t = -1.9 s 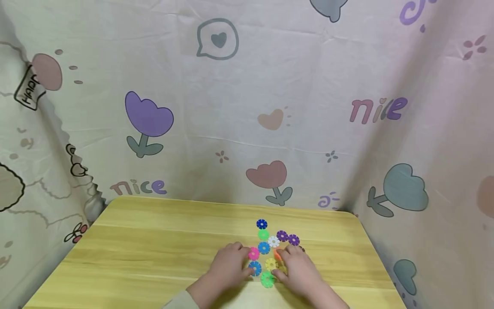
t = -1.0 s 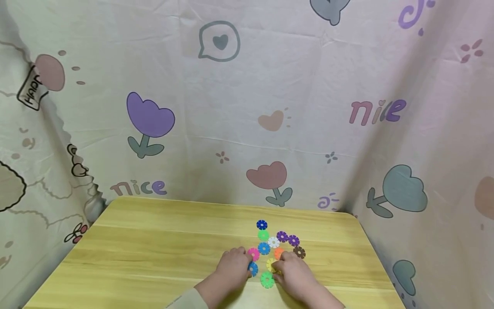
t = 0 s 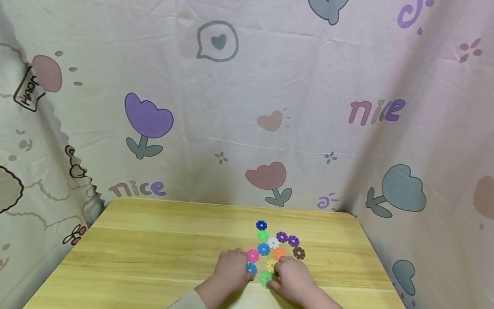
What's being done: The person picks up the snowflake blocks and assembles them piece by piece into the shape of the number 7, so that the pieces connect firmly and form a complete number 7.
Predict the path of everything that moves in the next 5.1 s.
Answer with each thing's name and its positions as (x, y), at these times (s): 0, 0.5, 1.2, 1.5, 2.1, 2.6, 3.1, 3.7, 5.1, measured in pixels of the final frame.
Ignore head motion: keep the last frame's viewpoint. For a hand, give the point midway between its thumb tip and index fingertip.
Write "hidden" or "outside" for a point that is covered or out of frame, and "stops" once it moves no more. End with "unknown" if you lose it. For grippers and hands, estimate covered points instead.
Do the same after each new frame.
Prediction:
blue snowflake block: (252, 270) (251, 269) (253, 270) (253, 270) (252, 270) (253, 270) (252, 265) (253, 258) (256, 257)
green snowflake block: (266, 280) (267, 281) (268, 277) (267, 276) (268, 277) (268, 277) (268, 277) (268, 272) (268, 259)
left hand: (245, 273) (245, 274) (245, 275) (246, 272) (246, 274) (247, 275) (247, 269) (246, 262) (247, 258)
right hand: (266, 287) (266, 293) (263, 287) (263, 285) (263, 285) (264, 284) (265, 282) (266, 277) (269, 267)

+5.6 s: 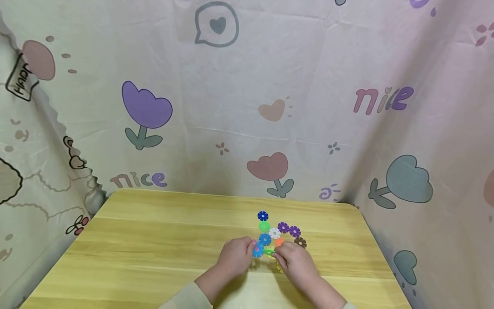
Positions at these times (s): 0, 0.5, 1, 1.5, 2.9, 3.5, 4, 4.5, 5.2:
left hand: (250, 251) (253, 252) (255, 252) (256, 251) (259, 254) (258, 258) stops
right hand: (268, 259) (269, 258) (268, 259) (267, 258) (266, 260) (262, 261) (264, 263) (276, 261) (279, 265)

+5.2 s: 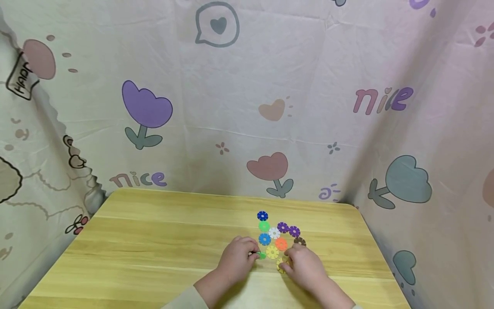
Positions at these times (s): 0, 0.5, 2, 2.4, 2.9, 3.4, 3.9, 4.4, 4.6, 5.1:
yellow snowflake block: (282, 266) (283, 264) (282, 262) (282, 264) (281, 267) (279, 264) (275, 256) (274, 253) stops
right hand: (278, 265) (279, 270) (277, 268) (277, 267) (277, 270) (276, 268) (275, 259) (275, 256) stops

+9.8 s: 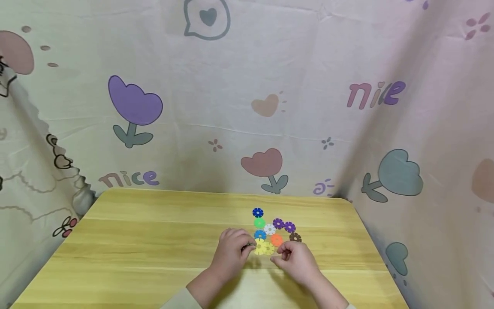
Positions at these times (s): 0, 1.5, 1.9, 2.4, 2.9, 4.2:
pink snowflake block: hidden (292, 252) (294, 252) (293, 252) (292, 256) (279, 251)
right hand: (270, 260) (285, 254) (287, 255) (288, 255) (289, 257) (279, 256)

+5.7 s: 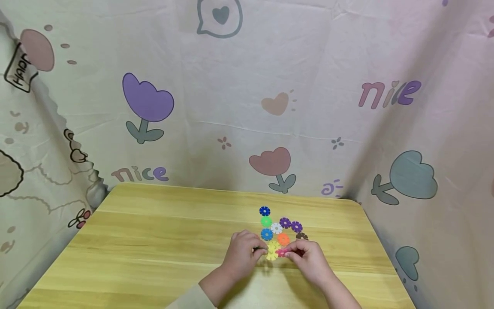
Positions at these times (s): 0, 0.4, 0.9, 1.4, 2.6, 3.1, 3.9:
pink snowflake block: (283, 252) (281, 253) (280, 252) (279, 248) (274, 247) (272, 248) (269, 250)
right hand: (280, 256) (279, 257) (278, 256) (278, 252) (271, 252) (275, 252) (298, 241)

